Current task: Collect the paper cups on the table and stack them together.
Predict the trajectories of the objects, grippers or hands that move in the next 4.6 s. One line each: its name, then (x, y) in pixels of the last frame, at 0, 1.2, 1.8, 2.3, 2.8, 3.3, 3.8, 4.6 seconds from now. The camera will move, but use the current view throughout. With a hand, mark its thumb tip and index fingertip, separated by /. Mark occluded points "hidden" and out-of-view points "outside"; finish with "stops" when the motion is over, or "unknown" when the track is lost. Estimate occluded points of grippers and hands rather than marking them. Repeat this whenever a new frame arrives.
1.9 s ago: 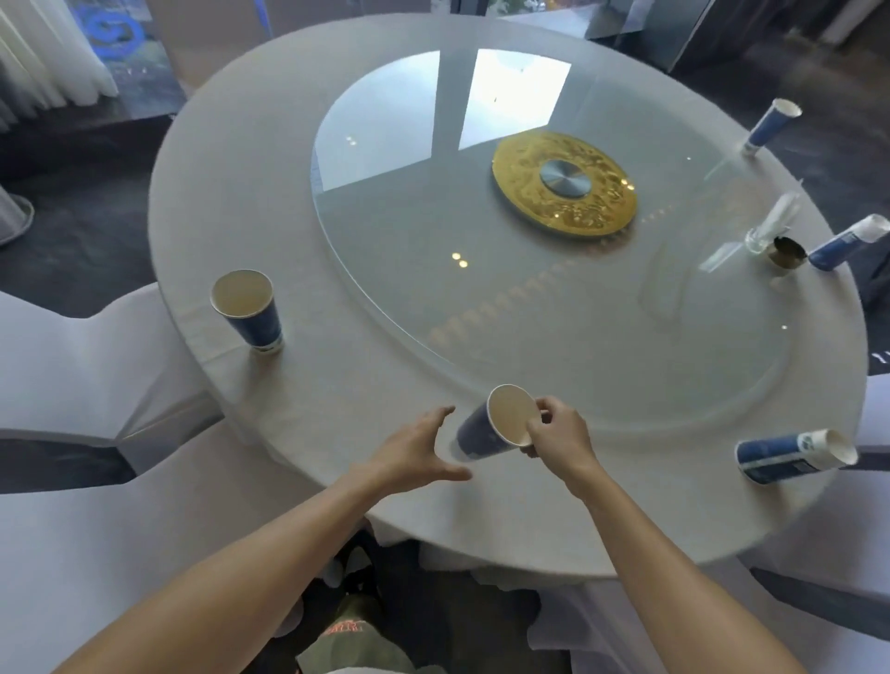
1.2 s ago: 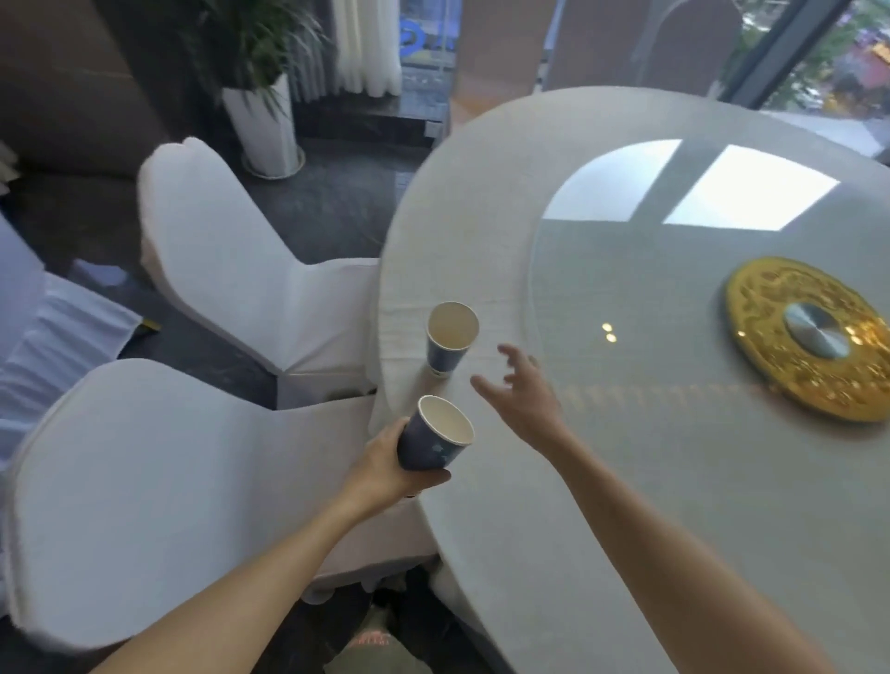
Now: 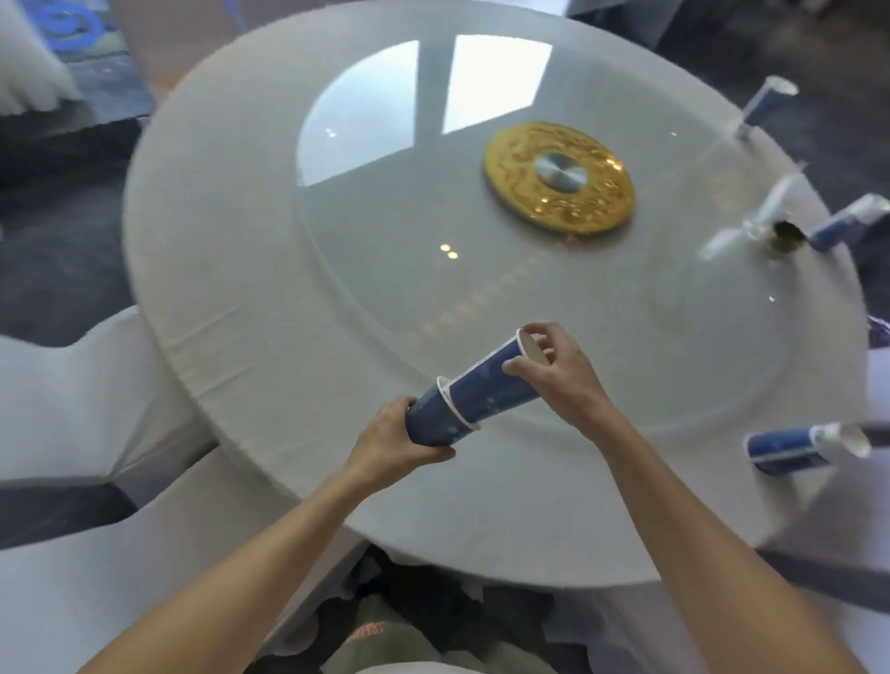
blue paper cup: (434, 418) (776, 555) (744, 481) (799, 513) outside outside (816, 637) (721, 613)
blue paper cup: (498, 378) (768, 543) (741, 477) (794, 509) outside hidden hidden hidden
blue paper cup: (802, 447) (802, 447) (791, 456) (858, 485) outside outside (812, 616) (721, 597)
left hand: (458, 457)/(433, 416) (793, 594)/(761, 522) (761, 515)/(731, 468) (812, 550)/(784, 500) outside outside outside/(793, 615) (750, 644)/(708, 596)
right hand: (511, 363)/(522, 334) (852, 517)/(829, 489) (832, 468)/(820, 442) (889, 495)/(876, 518) outside outside (865, 621)/(840, 588) (752, 672)/(728, 653)

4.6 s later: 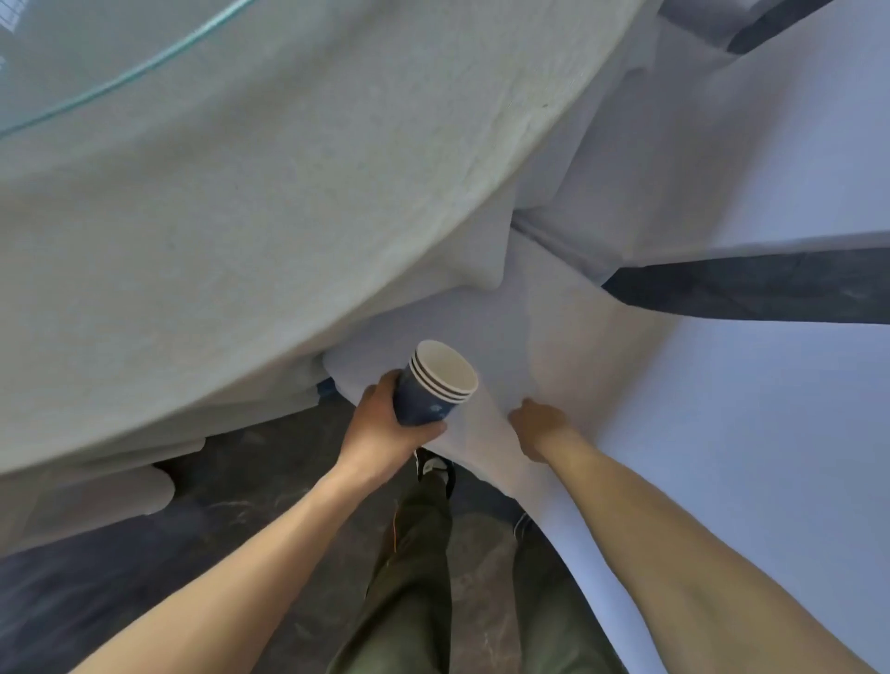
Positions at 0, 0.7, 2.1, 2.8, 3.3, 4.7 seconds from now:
blue paper cup: (423, 396) (823, 441) outside (748, 46) (679, 96) outside
blue paper cup: (445, 370) outside outside outside (687, 42) outside
crumpled white tissue: (642, 54) (642, 54) (642, 54) (642, 54) (642, 54) outside
left hand: (448, 429)/(416, 375) outside/(785, 384) outside (803, 32)/(714, 44) (730, 68)/(642, 105) outside
right hand: (536, 433)/(521, 415) outside outside (767, 1)/outside (662, 93)/(617, 85) outside

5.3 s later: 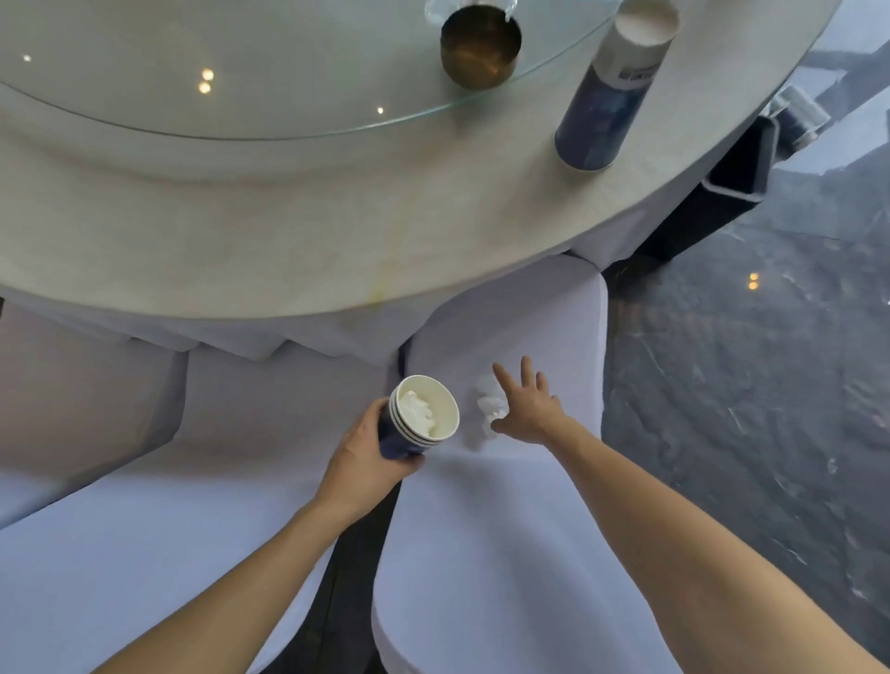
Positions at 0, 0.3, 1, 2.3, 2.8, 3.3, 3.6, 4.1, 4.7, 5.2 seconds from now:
blue paper cup: (400, 431) (407, 421) (430, 414) outside (696, 281) (562, 195) (578, 185) outside hidden hidden
blue paper cup: (426, 409) (428, 398) (456, 388) outside (710, 227) (555, 140) (568, 131) outside outside outside
blue paper cup: (613, 88) (613, 88) (613, 88) (613, 88) (613, 88) (613, 88) (614, 104) (790, 27) outside outside
crumpled white tissue: (417, 411) (421, 402) (447, 388) hidden hidden hidden hidden hidden hidden hidden
crumpled white tissue: (491, 410) (497, 403) (523, 372) hidden hidden hidden hidden hidden hidden hidden
left hand: (422, 458)/(399, 400) (423, 443)/(402, 395) (455, 451)/(424, 390) outside (768, 290)/(677, 253) (616, 194)/(528, 192) (637, 182)/(549, 184) outside outside outside
right hand: (494, 423)/(498, 365) (484, 428)/(479, 380) (513, 383)/(532, 396) outside (881, 245)/(790, 228) (661, 67)/(588, 17) (689, 88)/(645, 65) (873, 49)/outside outside outside

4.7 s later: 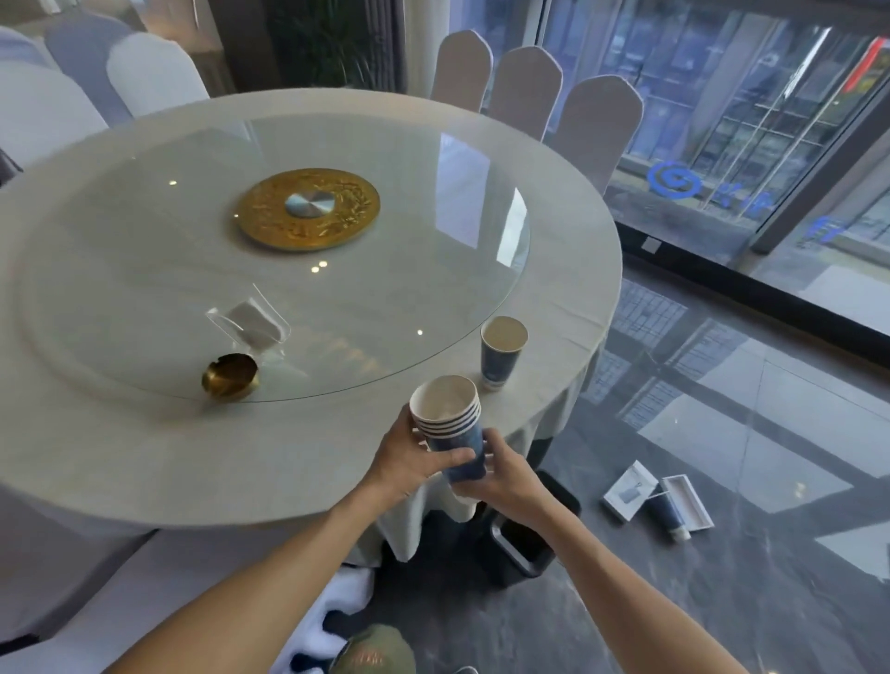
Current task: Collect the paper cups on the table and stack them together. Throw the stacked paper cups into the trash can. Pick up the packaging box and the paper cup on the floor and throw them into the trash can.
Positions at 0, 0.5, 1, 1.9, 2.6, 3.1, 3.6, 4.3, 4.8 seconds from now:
blue paper cup: (445, 400) (429, 340) (465, 261) (657, 381) (589, 460) (544, 511) hidden hidden hidden
blue paper cup: (459, 445) (434, 385) (472, 305) hidden hidden hidden hidden hidden hidden
blue paper cup: (501, 352) (501, 352) (524, 349) (638, 419) hidden hidden hidden hidden hidden
left hand: (474, 456)/(432, 402) (453, 378)/(414, 352) (492, 293)/(456, 270) (669, 375)/(638, 357) (570, 452)/(575, 463) (534, 510)/(537, 512) (539, 507)/(544, 505) (711, 487)/(699, 460) (785, 451)/(758, 415)
right hand: (452, 487)/(468, 442) (481, 365)/(532, 311) (509, 350)/(544, 328) (629, 404)/(668, 390) (578, 476)/(589, 463) (549, 509)/(548, 514) (561, 519)/(560, 514) (752, 528)/(749, 520) (830, 487)/(859, 470)

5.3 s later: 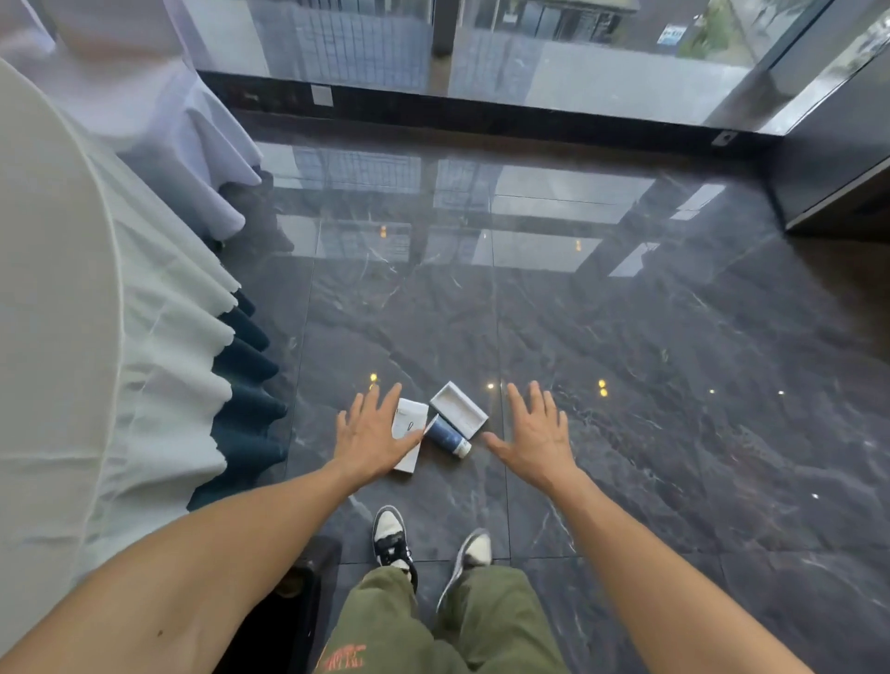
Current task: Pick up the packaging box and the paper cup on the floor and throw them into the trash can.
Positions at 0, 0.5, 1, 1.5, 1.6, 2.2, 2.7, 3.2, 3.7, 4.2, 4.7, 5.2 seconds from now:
blue paper cup: (448, 436) (448, 436) (448, 436) (448, 436) (448, 436) (448, 436) (448, 436) (461, 443) (472, 429) (465, 496) (414, 617) outside
white printed packaging box: (409, 434) (409, 434) (409, 434) (405, 435) (401, 428) (409, 410) (403, 417) (410, 427) (418, 435) (369, 505) outside outside
white inner box tray: (459, 409) (459, 409) (459, 409) (459, 413) (462, 397) (423, 399) (418, 405) (428, 417) (442, 418) (408, 482) outside outside
left hand: (422, 429)/(395, 383) (436, 401)/(404, 370) (422, 427)/(402, 411) (410, 427)/(392, 422) (407, 420)/(390, 417) (418, 386)/(412, 393) (420, 403)/(400, 400) (433, 417)/(412, 408) (445, 421)/(415, 411) (410, 476)/(366, 455) (307, 657)/(242, 637) outside
right hand: (485, 431)/(516, 382) (478, 397)/(496, 361) (464, 414)/(475, 391) (479, 417)/(480, 416) (479, 410)/(480, 411) (434, 411)/(437, 414) (446, 419)/(463, 410) (454, 433)/(476, 419) (465, 414)/(486, 406) (459, 467)/(476, 452) (400, 597)/(421, 575) outside

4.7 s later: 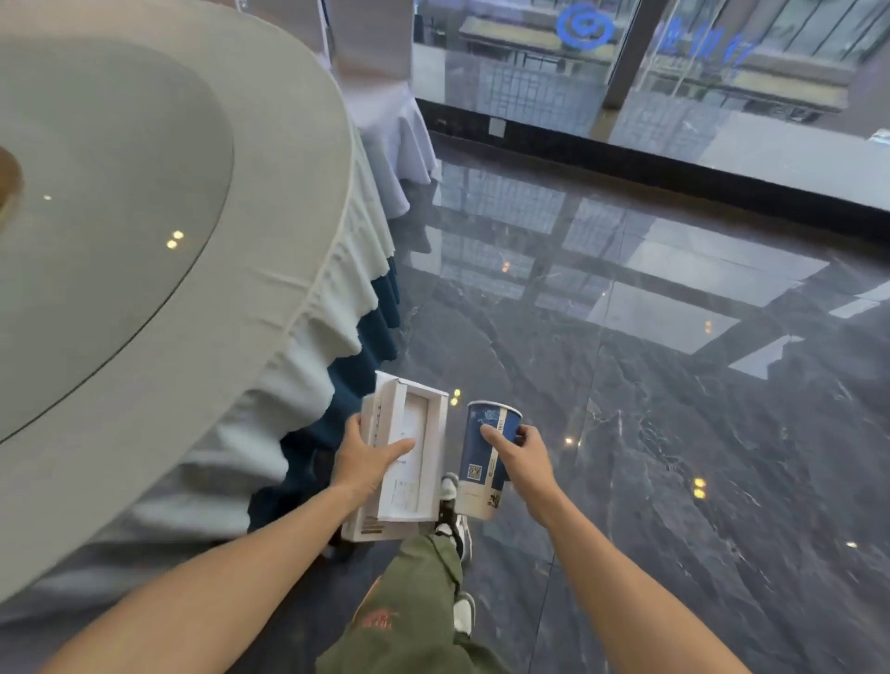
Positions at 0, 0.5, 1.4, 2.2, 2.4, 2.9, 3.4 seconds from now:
blue paper cup: (485, 459) (383, 559) (292, 514) (292, 514) (292, 514) (292, 514) hidden
white printed packaging box: (370, 466) (236, 572) (169, 574) (214, 581) (220, 579) (253, 554) (300, 540)
white inner box tray: (412, 452) (270, 559) (179, 560) (273, 519) (267, 507) (266, 470) (266, 470)
left hand: (405, 445)/(365, 422) (284, 542)/(242, 522) (217, 554)/(200, 529) (208, 545)/(206, 548) (214, 543)/(218, 540) (239, 522)/(239, 523) (265, 559)/(269, 560)
right hand: (482, 433)/(498, 436) (387, 523)/(417, 521) (286, 519)/(306, 535) (308, 537)/(321, 553) (314, 515)/(317, 533) (257, 573)/(255, 583) (304, 541)/(314, 552)

